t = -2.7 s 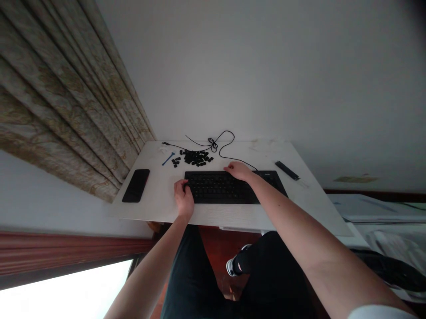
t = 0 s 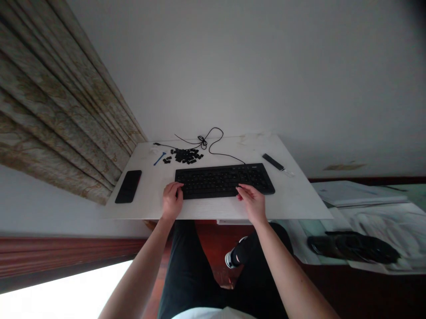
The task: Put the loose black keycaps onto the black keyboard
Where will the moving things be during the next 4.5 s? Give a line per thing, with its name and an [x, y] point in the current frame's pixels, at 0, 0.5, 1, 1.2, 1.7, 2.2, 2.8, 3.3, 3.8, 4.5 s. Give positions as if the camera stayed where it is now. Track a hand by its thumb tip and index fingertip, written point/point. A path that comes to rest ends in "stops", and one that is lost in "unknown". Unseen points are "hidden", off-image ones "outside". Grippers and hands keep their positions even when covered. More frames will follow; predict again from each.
small black keycap: [180, 187] [171, 187] [184, 190] [192, 194] [184, 190] [186, 193] [182, 189] [181, 191] [182, 190] [182, 184]
left hand: [179, 190]/[184, 186] [169, 190]/[172, 184] [184, 194]/[186, 188] [195, 201]/[195, 190] [185, 196]/[183, 186] [184, 195]/[185, 190] [171, 190]/[173, 184] [172, 191]/[175, 187] [178, 192]/[180, 188] [175, 192]/[179, 186]
right hand: [239, 189]/[239, 186] [239, 189]/[241, 190] [207, 191]/[208, 192] [194, 194]/[194, 195] [191, 193]/[191, 195] [187, 193]/[184, 192] [182, 192]/[182, 192] [181, 196]/[182, 193] [182, 194]/[183, 192] [183, 184]/[188, 184]

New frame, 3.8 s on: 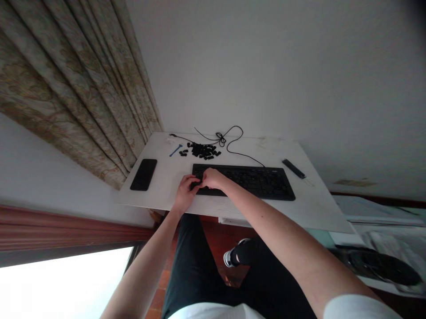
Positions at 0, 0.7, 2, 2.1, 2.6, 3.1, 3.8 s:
left hand: [197, 186]/[199, 183] [194, 186]/[199, 181] [202, 157]/[203, 154] [203, 156]/[204, 153] [198, 151]/[194, 146] [197, 147]/[194, 142] [198, 149]/[200, 145]
right hand: [201, 189]/[203, 187] [203, 179]/[208, 179] [274, 181]/[274, 178] [273, 181]/[274, 179] [274, 181]/[275, 179] [234, 164]/[232, 161] [223, 155]/[223, 150]

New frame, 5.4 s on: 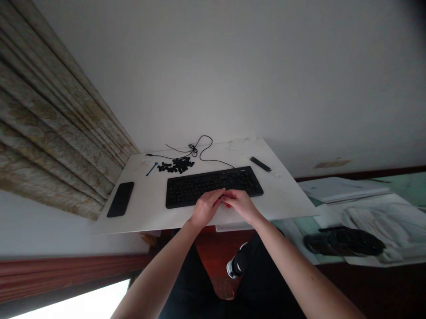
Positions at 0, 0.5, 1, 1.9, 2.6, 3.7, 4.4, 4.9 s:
small black keycap: [223, 195] [246, 175] [244, 175] [243, 171] hidden hidden hidden hidden
small black keycap: hidden hidden hidden hidden [182, 172] [190, 174] [203, 193] [204, 196]
left hand: [221, 201]/[226, 191] [200, 198]/[199, 189] [200, 198]/[199, 189] [199, 197]/[199, 189] [183, 176]/[185, 174] [188, 175]/[188, 172] [201, 195]/[200, 191] [202, 200]/[203, 194]
right hand: [221, 198]/[219, 199] [244, 177]/[245, 177] [243, 178]/[243, 179] [240, 169]/[251, 170] [256, 169]/[257, 178] [257, 169]/[257, 179] [215, 192]/[214, 190] [206, 198]/[205, 198]

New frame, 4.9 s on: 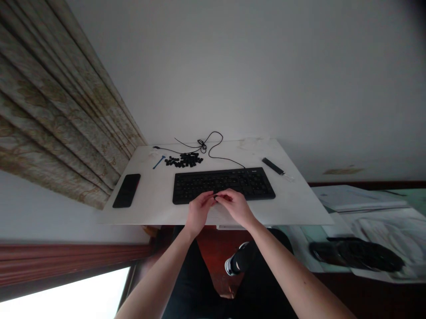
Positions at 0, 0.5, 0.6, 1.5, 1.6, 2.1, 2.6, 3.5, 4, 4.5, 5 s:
small black keycap: [215, 195] [224, 180] [220, 180] [205, 181] [205, 181] [204, 180] [205, 181] stops
left hand: [212, 199]/[213, 193] [202, 196]/[201, 188] stops
right hand: [217, 197]/[215, 197] [223, 181]/[222, 182] [219, 181]/[218, 182] [204, 183]/[204, 183] [204, 183]/[204, 183] [203, 182]/[203, 183] [204, 184]/[204, 182] [206, 181]/[206, 181] stops

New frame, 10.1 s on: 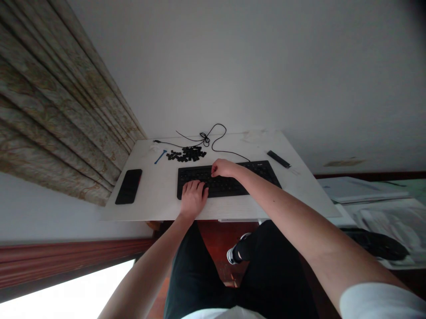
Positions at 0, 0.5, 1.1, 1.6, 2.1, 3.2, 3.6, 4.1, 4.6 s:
small black keycap: hidden hidden hidden hidden hidden [196, 156] [195, 156] [200, 177] [216, 187]
left hand: [206, 190]/[205, 185] [206, 190]/[205, 185] [206, 190]/[205, 185] [206, 190]/[205, 185] [206, 190]/[205, 185] [197, 160]/[199, 162] [196, 159]/[195, 156] [197, 179]/[195, 174] [216, 190]/[213, 184]
right hand: [212, 178]/[212, 177] [212, 177]/[212, 177] [208, 176]/[208, 177] [208, 177]/[208, 177] [208, 178]/[209, 176] [224, 161]/[228, 164] [224, 161]/[229, 164] [228, 162]/[230, 166] [218, 190]/[215, 189]

